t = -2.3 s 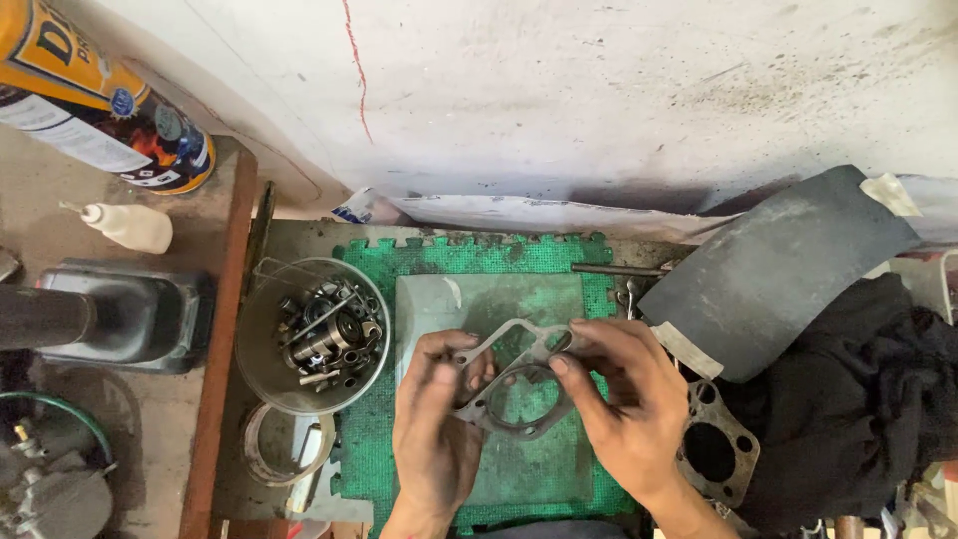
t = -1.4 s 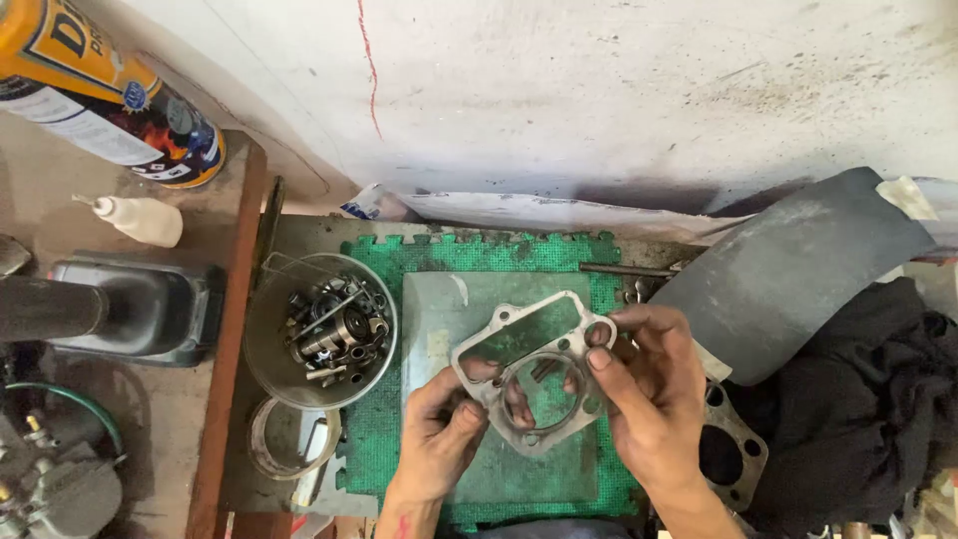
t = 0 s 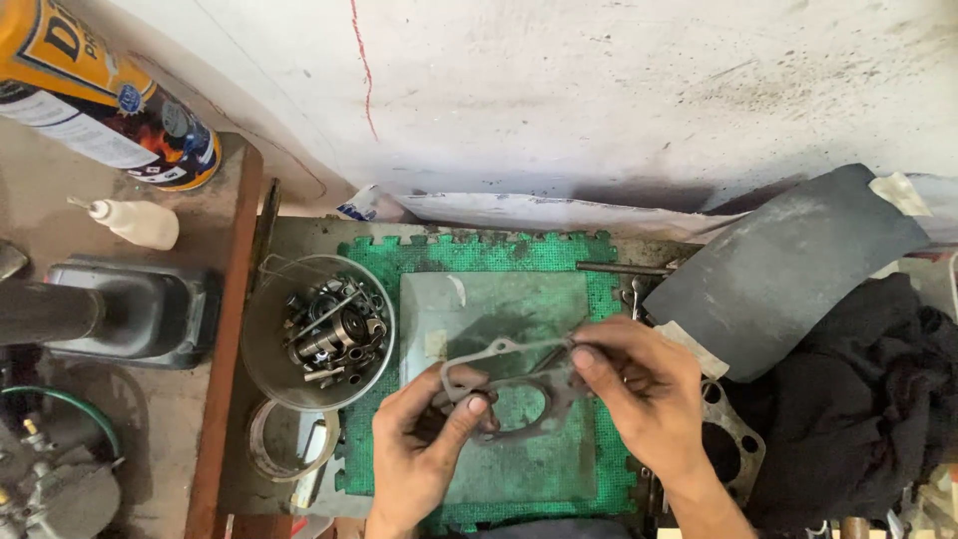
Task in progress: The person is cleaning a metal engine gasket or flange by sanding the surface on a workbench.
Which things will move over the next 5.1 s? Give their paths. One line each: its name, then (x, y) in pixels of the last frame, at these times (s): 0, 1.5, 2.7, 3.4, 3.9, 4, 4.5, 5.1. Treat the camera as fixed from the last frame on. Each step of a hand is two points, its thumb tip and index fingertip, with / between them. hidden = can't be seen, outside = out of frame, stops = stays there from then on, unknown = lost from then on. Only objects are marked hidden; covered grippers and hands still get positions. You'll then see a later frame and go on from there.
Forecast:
grey metal cylinder gasket: (512, 386) (517, 411) (549, 455) (529, 413) (530, 397) (525, 400) (522, 391) (511, 392)
left hand: (481, 404)/(479, 382) (484, 420)/(508, 414) (503, 480)/(506, 448) (485, 422)/(503, 396) (474, 386)/(490, 373) (480, 379)/(496, 372) (447, 384)/(488, 365) (431, 365)/(457, 369)
right hand: (577, 361)/(576, 338) (556, 377)/(557, 349) (561, 472)/(567, 442) (562, 424)/(576, 423) (541, 404)/(559, 388) (531, 394)/(545, 357) (552, 366)/(566, 340) (545, 369)/(560, 345)

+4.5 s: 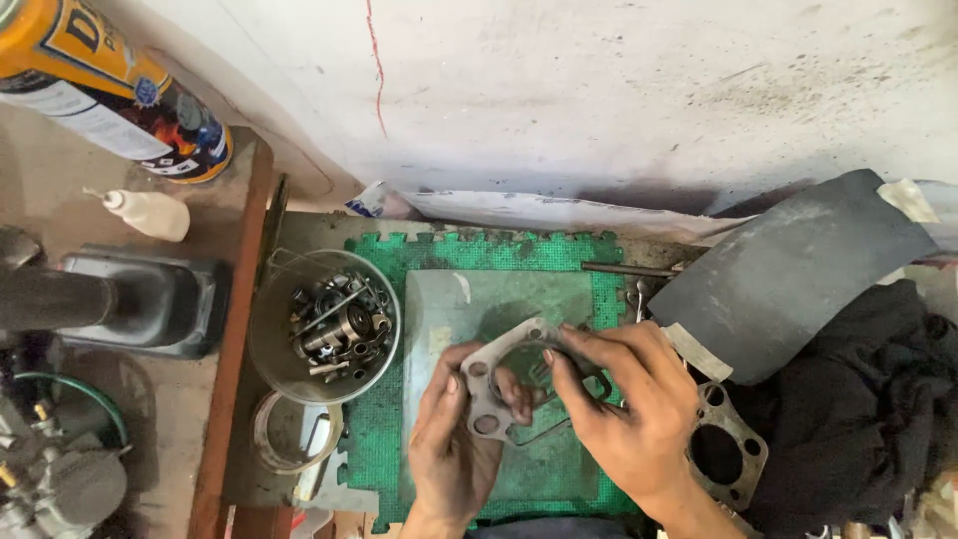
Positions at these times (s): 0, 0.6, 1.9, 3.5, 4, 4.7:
grey metal cylinder gasket: (527, 383) (516, 384) (492, 365) (297, 447) (476, 420) (470, 410)
metal gasket with coppery face: (723, 446) (723, 446) (723, 446) (723, 446) (731, 439) (636, 397)
left hand: (452, 376)/(494, 358) (437, 357)/(463, 361) (408, 366)/(433, 353) outside/(300, 516) (436, 417)/(458, 414) (394, 397)/(442, 369)
right hand: (557, 360)/(571, 334) (550, 363)/(565, 339) (563, 370)/(574, 356) (683, 340)/(686, 327) (737, 434)/(744, 394) (653, 413)/(676, 390)

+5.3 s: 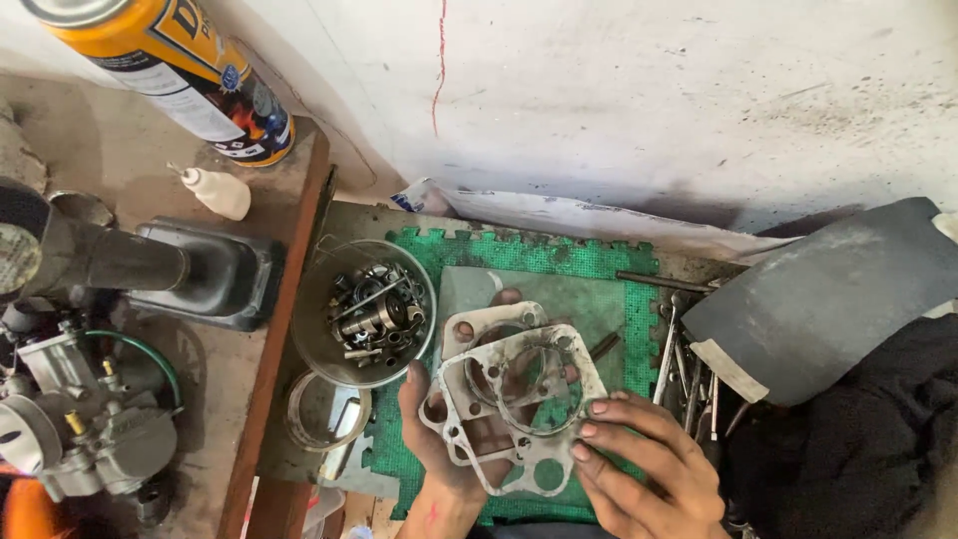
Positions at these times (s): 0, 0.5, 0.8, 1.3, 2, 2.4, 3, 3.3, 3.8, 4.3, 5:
grey metal cylinder gasket: (482, 367) (494, 375) (490, 377) (500, 374) (536, 425) (524, 425) (481, 363) (560, 388) (529, 392) (540, 395) (541, 401)
metal gasket with coppery face: (524, 409) (527, 405) (560, 427) (584, 420) (560, 430) (550, 428) (639, 368) (590, 382) (551, 423) (554, 404) (542, 401)
left hand: (404, 361)/(494, 300) (439, 351)/(523, 306) (445, 354)/(517, 312) (441, 355)/(509, 316) (513, 367)/(566, 359) (513, 357)/(560, 350) (492, 404)/(496, 341) (557, 420)/(575, 376) (492, 339)/(556, 327) (493, 354)/(546, 335) (491, 366)/(535, 345)
right hand: (571, 457)/(578, 447) (568, 464)/(574, 429) (586, 490)/(591, 382) (668, 416)/(569, 389) (638, 442)/(573, 399) (607, 442)/(542, 392) (617, 442)/(668, 325) (583, 447)/(612, 307) (565, 396)/(560, 359) (593, 375)/(604, 343) (578, 371)/(589, 347)

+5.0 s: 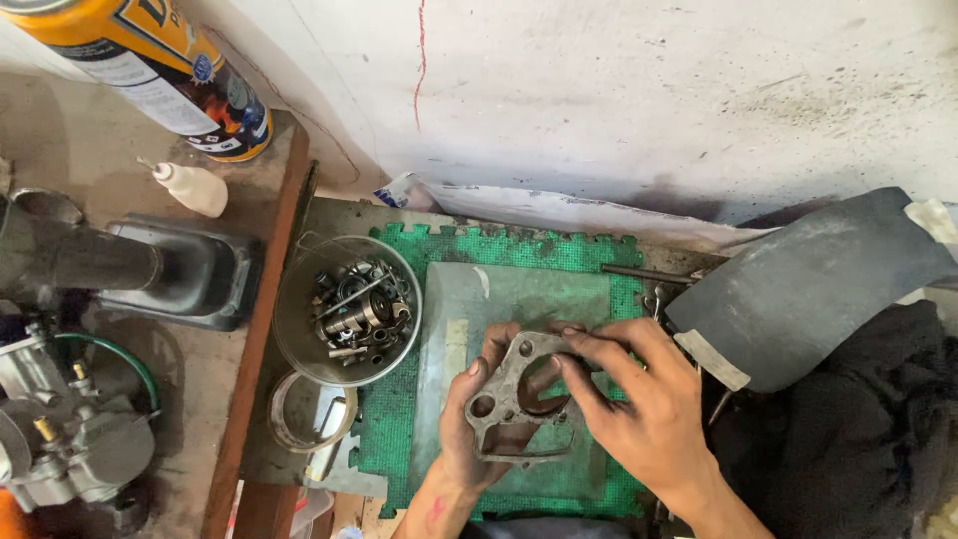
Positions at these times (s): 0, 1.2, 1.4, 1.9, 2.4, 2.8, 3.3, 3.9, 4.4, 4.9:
grey metal cylinder gasket: (527, 397) (488, 380) (488, 375) (491, 377) (512, 368) (525, 366) (526, 373) (518, 370) (509, 376) (518, 386)
metal gasket with coppery face: (527, 397) (488, 380) (488, 375) (491, 377) (512, 368) (525, 366) (526, 373) (518, 370) (509, 376) (518, 386)
left hand: (476, 363)/(521, 340) (415, 357)/(501, 298) (412, 338)/(514, 298) (428, 342)/(524, 306) (424, 389)/(474, 386) (458, 356)/(488, 374) (479, 372)/(510, 368) (464, 355)/(503, 362) (424, 349)/(462, 347) (426, 347)/(444, 383)
right hand: (564, 366)/(574, 341) (537, 391)/(545, 350) (533, 430)/(515, 389) (546, 442)/(524, 415) (570, 437)/(541, 414) (578, 441)/(546, 419) (562, 373)/(571, 335) (565, 374)/(568, 337) (582, 379)/(573, 358) (596, 403)/(580, 388)

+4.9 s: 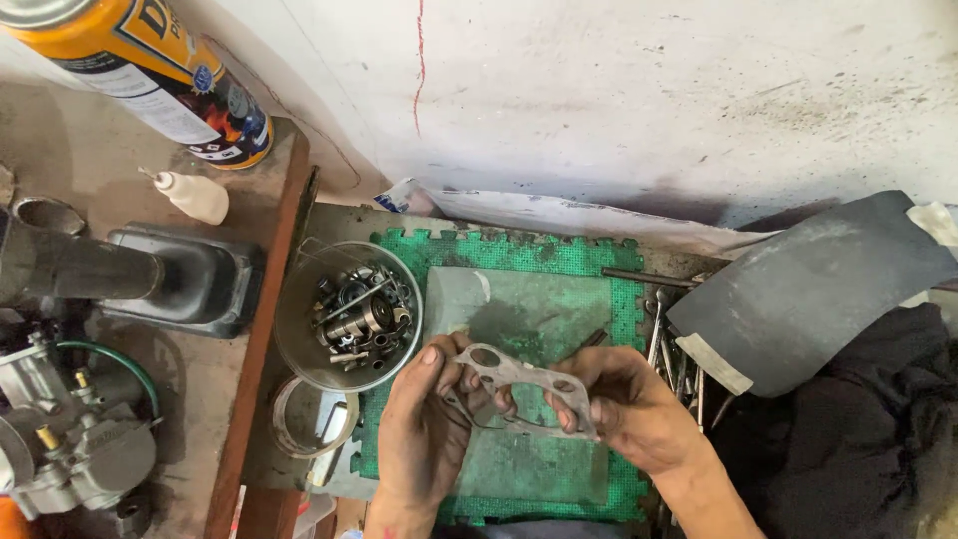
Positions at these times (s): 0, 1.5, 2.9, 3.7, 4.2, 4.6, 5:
grey metal cylinder gasket: (516, 389) (517, 386) (546, 431) (532, 426) (530, 405) (521, 409) (520, 414)
metal gasket with coppery face: (516, 389) (517, 386) (546, 431) (532, 426) (530, 405) (521, 409) (520, 414)
left hand: (425, 351)/(443, 387) (492, 374)/(511, 365) (544, 441)/(534, 432) (503, 427)/(529, 419) (467, 401)/(495, 413) (459, 407)/(478, 423) (485, 433)/(491, 429)
right hand: (594, 406)/(579, 392) (580, 376)/(580, 357) (583, 419)/(583, 375) (578, 409)/(578, 394) (570, 388)/(587, 372) (561, 385)/(579, 375) (545, 433)/(542, 407)

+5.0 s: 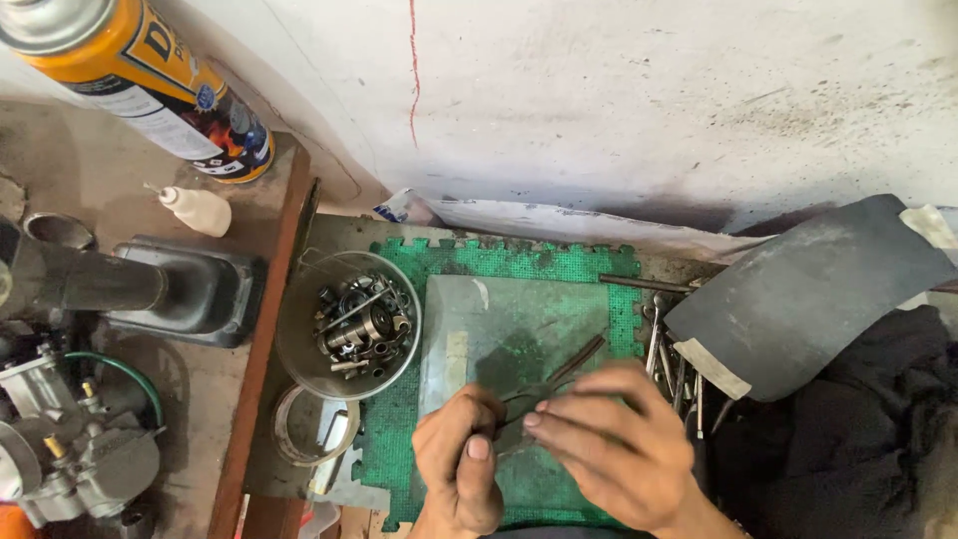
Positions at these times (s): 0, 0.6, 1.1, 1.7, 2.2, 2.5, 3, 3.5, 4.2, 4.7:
grey metal cylinder gasket: (516, 419) (526, 431) (515, 423) (497, 406) (519, 412) (525, 414) (537, 412) stops
metal gasket with coppery face: (516, 419) (526, 431) (515, 423) (497, 406) (519, 412) (525, 414) (537, 412) stops
left hand: (482, 438)/(488, 435) (497, 423)/(483, 419) (466, 396)/(484, 383) (442, 376)/(467, 398) (497, 391)/(511, 413) (490, 391)/(507, 416) (503, 390)/(510, 395) (486, 363)/(500, 389) (509, 383)/(516, 378) (508, 386)/(519, 383)
right hand: (541, 438)/(537, 411) (564, 463)/(562, 441) (561, 394)/(552, 363) (621, 357)/(626, 353) (534, 403)/(539, 382) (553, 398)/(555, 380) (525, 418)/(531, 392) (575, 378)/(574, 362) (556, 382)/(566, 371) (550, 388)/(555, 371)

